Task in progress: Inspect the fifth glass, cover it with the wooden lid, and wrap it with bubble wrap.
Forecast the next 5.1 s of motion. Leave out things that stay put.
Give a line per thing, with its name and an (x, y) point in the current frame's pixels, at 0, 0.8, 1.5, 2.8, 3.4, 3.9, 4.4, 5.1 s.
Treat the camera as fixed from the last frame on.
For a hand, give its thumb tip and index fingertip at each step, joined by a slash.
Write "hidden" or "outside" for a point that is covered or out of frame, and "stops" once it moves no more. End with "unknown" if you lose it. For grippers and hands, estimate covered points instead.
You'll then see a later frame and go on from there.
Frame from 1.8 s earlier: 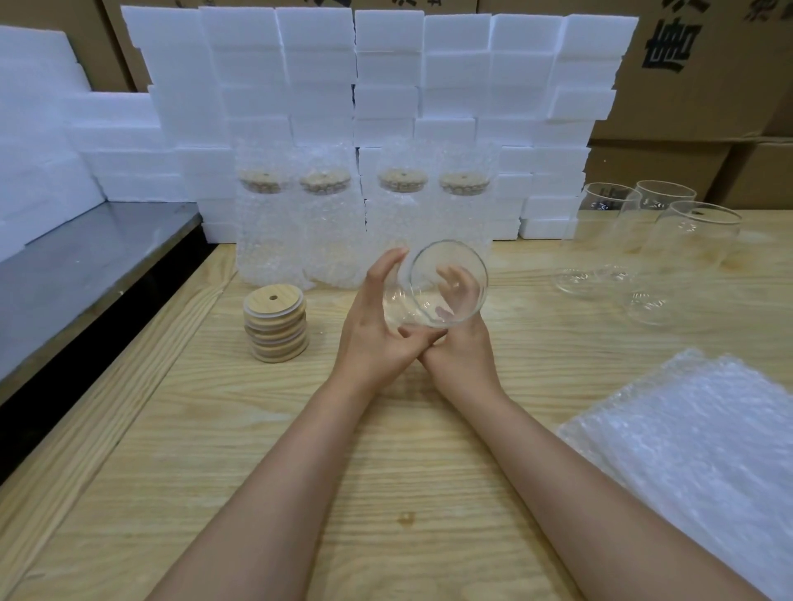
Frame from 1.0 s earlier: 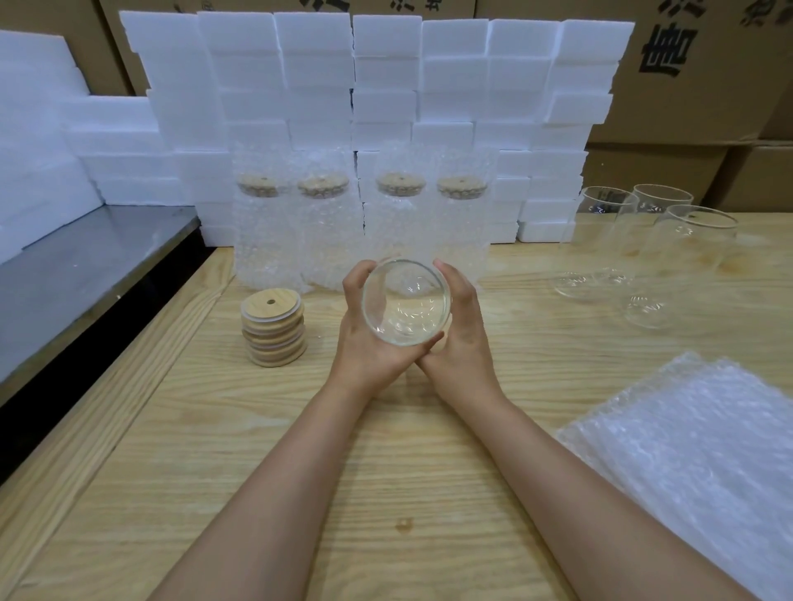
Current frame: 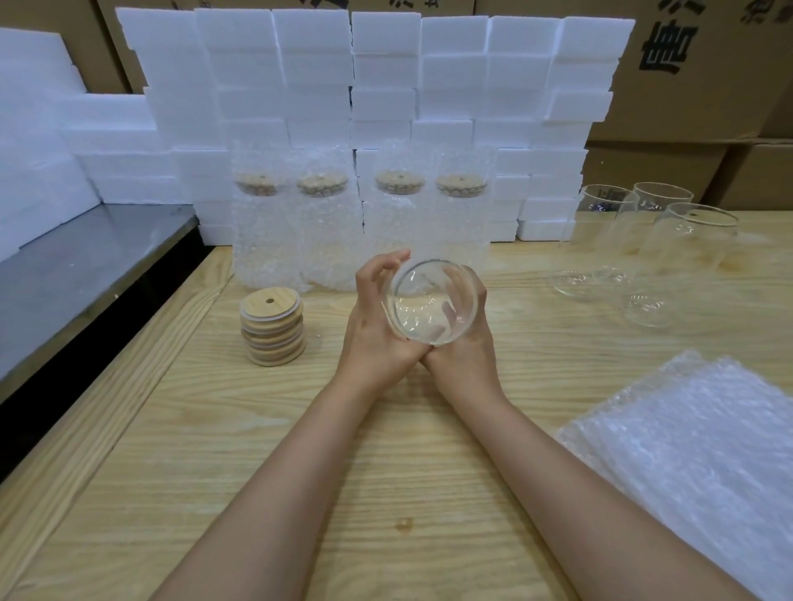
clear drinking glass: (429, 302) (421, 293) (401, 300) (416, 292) (410, 292) (408, 299) (406, 306) (412, 295)
round wooden lid: (270, 304) (270, 304) (270, 304) (270, 304) (270, 304) (307, 249) (357, 176) (417, 228)
left hand: (445, 326)/(403, 266) (438, 330)/(395, 265) (446, 336)/(401, 266) (438, 312)/(385, 247) (434, 310)/(387, 253) unknown
right hand: (405, 321)/(439, 269) (395, 335)/(439, 265) (407, 335)/(431, 263) (395, 332)/(457, 252) (405, 315)/(428, 243) unknown

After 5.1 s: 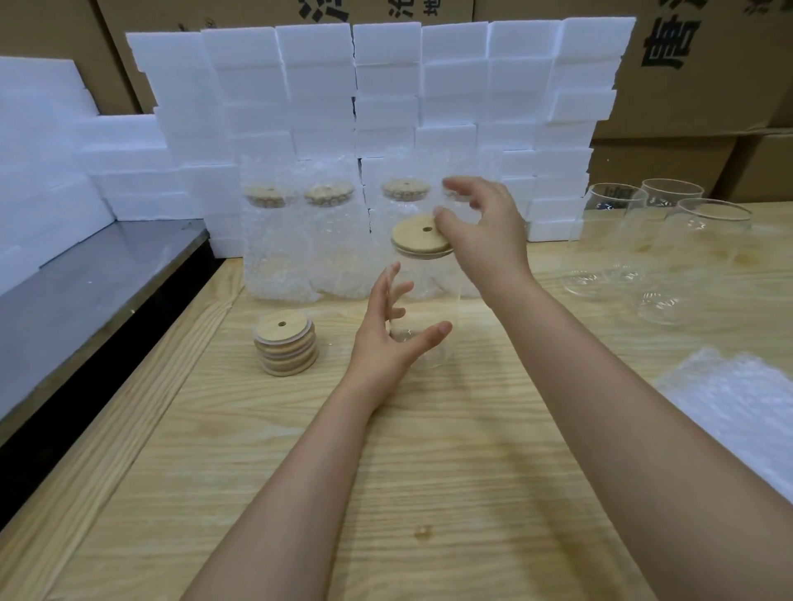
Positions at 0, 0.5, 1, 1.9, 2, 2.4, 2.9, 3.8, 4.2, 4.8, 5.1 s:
clear drinking glass: (423, 301) (422, 303) (423, 302) (424, 299) (425, 296) (425, 296) (425, 296) (425, 296) (423, 280) (502, 212) (505, 191)
round wooden lid: (425, 234) (423, 238) (425, 233) (425, 233) (425, 233) (425, 233) (425, 233) (425, 233) (424, 232) (549, 140) (582, 105)
bubble wrap pouch: (736, 427) (736, 427) (736, 427) (561, 308) (528, 342) (491, 341) (484, 354) (481, 362) (480, 387) (494, 376) (489, 371)
left hand: (450, 324)/(395, 260) (450, 325)/(394, 259) (444, 323)/(388, 264) (444, 326)/(381, 268) (442, 328)/(385, 269) (423, 314)/(416, 331) (424, 326)/(421, 336) (430, 354)/(428, 344) (439, 342)/(435, 339) (434, 324)/(433, 325) (450, 322)/(428, 297)
right hand: (436, 207)/(433, 196) (439, 213)/(422, 212) (680, 323)/(688, 308) (523, 297)/(509, 284) (481, 325)/(468, 317) (450, 356)/(442, 362) (472, 334)/(461, 326) (461, 341)/(468, 355) (398, 279)/(429, 215) (499, 175)/(553, 131) (535, 132)/(579, 107)

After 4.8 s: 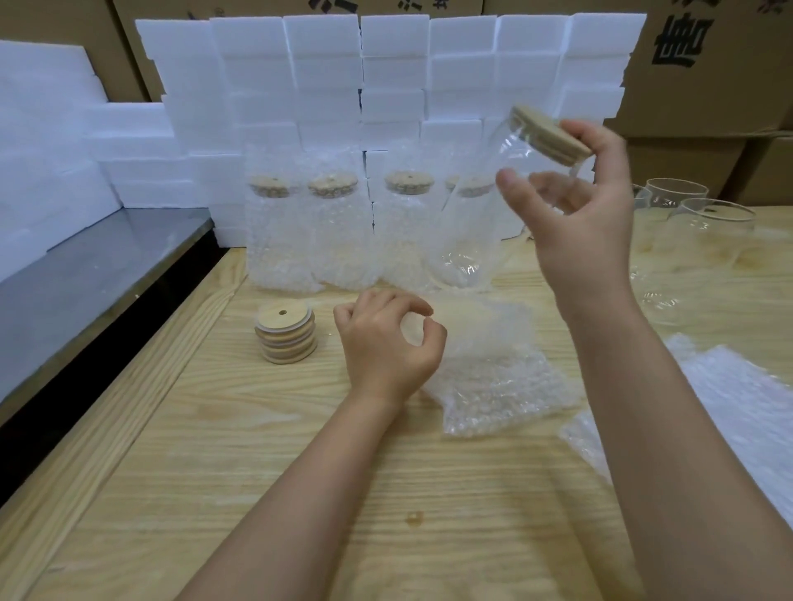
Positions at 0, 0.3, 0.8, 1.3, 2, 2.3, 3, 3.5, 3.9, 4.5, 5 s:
clear drinking glass: (502, 204) (505, 183) (498, 228) (489, 239) (447, 273) (462, 256) (447, 284) (442, 291) (441, 293) (431, 285) (445, 272)
round wooden lid: (550, 134) (583, 98) (541, 143) (526, 153) (460, 194) (485, 176) (461, 203) (453, 216) (453, 221) (435, 211) (450, 201)
bubble wrap pouch: (486, 363) (481, 358) (478, 349) (466, 341) (448, 335) (455, 322) (444, 296) (440, 291) (441, 283) (433, 265) (444, 254)
left hand: (432, 315)/(432, 317) (447, 314)/(427, 289) (460, 320)/(424, 274) (476, 329)/(415, 244) (470, 290)/(380, 215) (462, 345)/(428, 284) (459, 326)/(413, 255) (446, 320)/(426, 283) (437, 320)/(426, 291) (437, 297)/(415, 279) (416, 280)/(406, 259)
right hand: (499, 168)/(555, 125) (536, 125)/(581, 101) (500, 169)/(547, 132) (486, 185)/(531, 140) (425, 231)/(463, 178) (447, 209)/(492, 159) (428, 240)/(467, 192) (424, 243)/(452, 206) (493, 240)/(492, 186) (429, 287)/(426, 276) (416, 277)/(470, 249)

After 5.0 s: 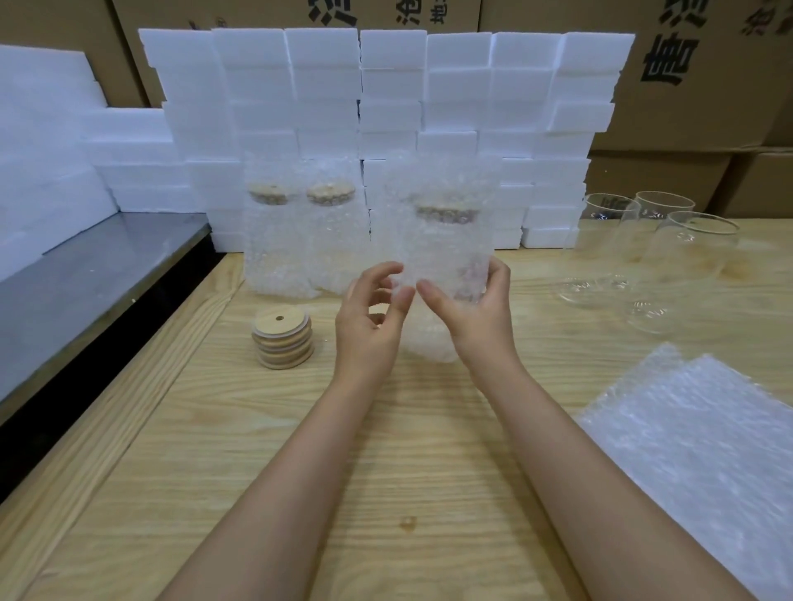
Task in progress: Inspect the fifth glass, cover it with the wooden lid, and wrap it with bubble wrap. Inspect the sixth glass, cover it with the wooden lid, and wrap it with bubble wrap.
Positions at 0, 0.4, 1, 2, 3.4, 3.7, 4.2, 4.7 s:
clear drinking glass: (441, 280) (397, 290) (411, 307) (352, 271) (275, 268) stops
round wooden lid: (446, 212) (398, 219) (417, 240) (348, 216) (261, 212) stops
bubble wrap pouch: (440, 263) (393, 276) (403, 291) (351, 259) (279, 256) stops
clear drinking glass: (593, 248) (593, 248) (593, 248) (593, 248) (593, 248) (593, 248) (593, 248) (577, 252)
left hand: (412, 288)/(402, 267) (402, 292)/(391, 271) (399, 298)/(407, 304) (218, 268)/(260, 273) (184, 259)/(207, 257) (363, 290)/(368, 300) (403, 326)/(404, 331) (403, 326)/(404, 331)
right hand: (412, 284)/(465, 258) (434, 271)/(428, 265) (388, 317)/(414, 275) (329, 298)/(390, 248) (293, 303)/(330, 269) (405, 315)/(400, 306) (555, 226)/(586, 181) (585, 244)/(582, 215)

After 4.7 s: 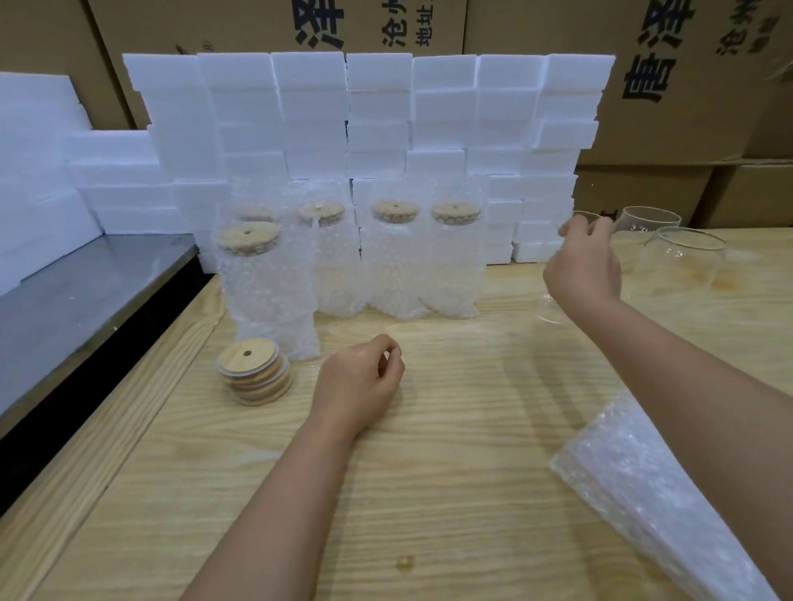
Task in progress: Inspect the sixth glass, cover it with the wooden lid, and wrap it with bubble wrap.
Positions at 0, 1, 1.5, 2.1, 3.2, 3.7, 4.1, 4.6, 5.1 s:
clear drinking glass: (569, 270) (408, 322) (418, 329) (410, 333) (405, 329) (390, 317) (407, 324) (414, 327) (401, 320)
left hand: (395, 348)/(397, 352) (439, 366)/(383, 295) (435, 358)/(392, 290) (415, 356)/(385, 292) (404, 350)/(373, 289) (420, 344)/(359, 287) (425, 354)/(372, 294) (422, 355)/(378, 288) (431, 348)/(374, 282)
right hand: (575, 260)/(572, 231) (376, 367)/(448, 284) (381, 362)/(448, 288) (356, 344)/(433, 298) (356, 329)/(427, 291) (397, 343)/(413, 297) (420, 280)/(436, 301) (375, 327)/(432, 289) (414, 357)/(417, 288)

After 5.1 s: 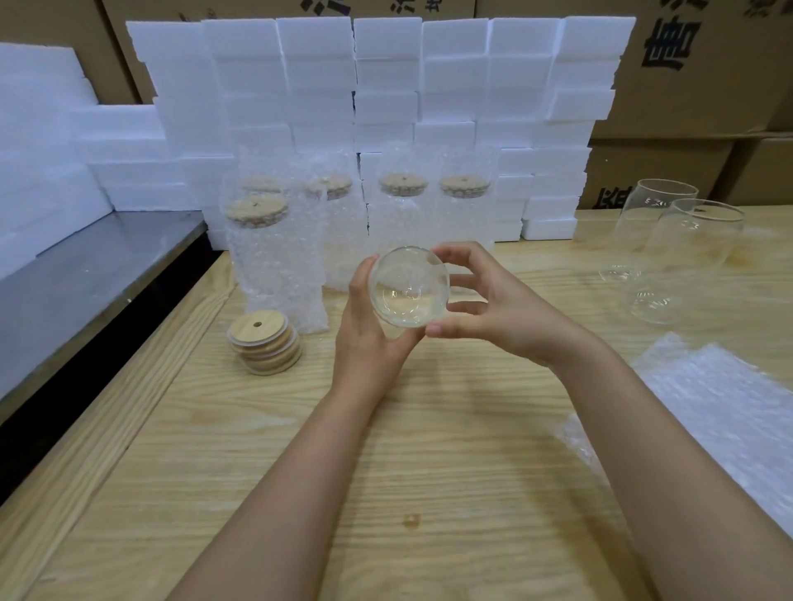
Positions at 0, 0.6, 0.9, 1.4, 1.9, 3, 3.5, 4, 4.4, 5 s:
clear drinking glass: (409, 289) (446, 290) (452, 302) (436, 327) (422, 319) (419, 317) (401, 305) (414, 315) (424, 320) (411, 305)
left hand: (438, 319)/(382, 253) (427, 302)/(404, 260) (428, 308)/(418, 277) (430, 307)/(391, 272) (401, 284)/(378, 272) (400, 286)/(367, 272) (370, 276)/(408, 284) (395, 284)/(402, 280) (409, 280)/(385, 280) (388, 274)/(406, 282)
right hand: (421, 326)/(425, 258) (469, 268)/(446, 276) (484, 258)/(450, 293) (457, 281)/(448, 284) (415, 302)/(440, 263) (386, 344)/(434, 278) (409, 329)/(420, 264) (438, 286)/(434, 281) (412, 297)/(441, 278) (383, 319)/(418, 265)

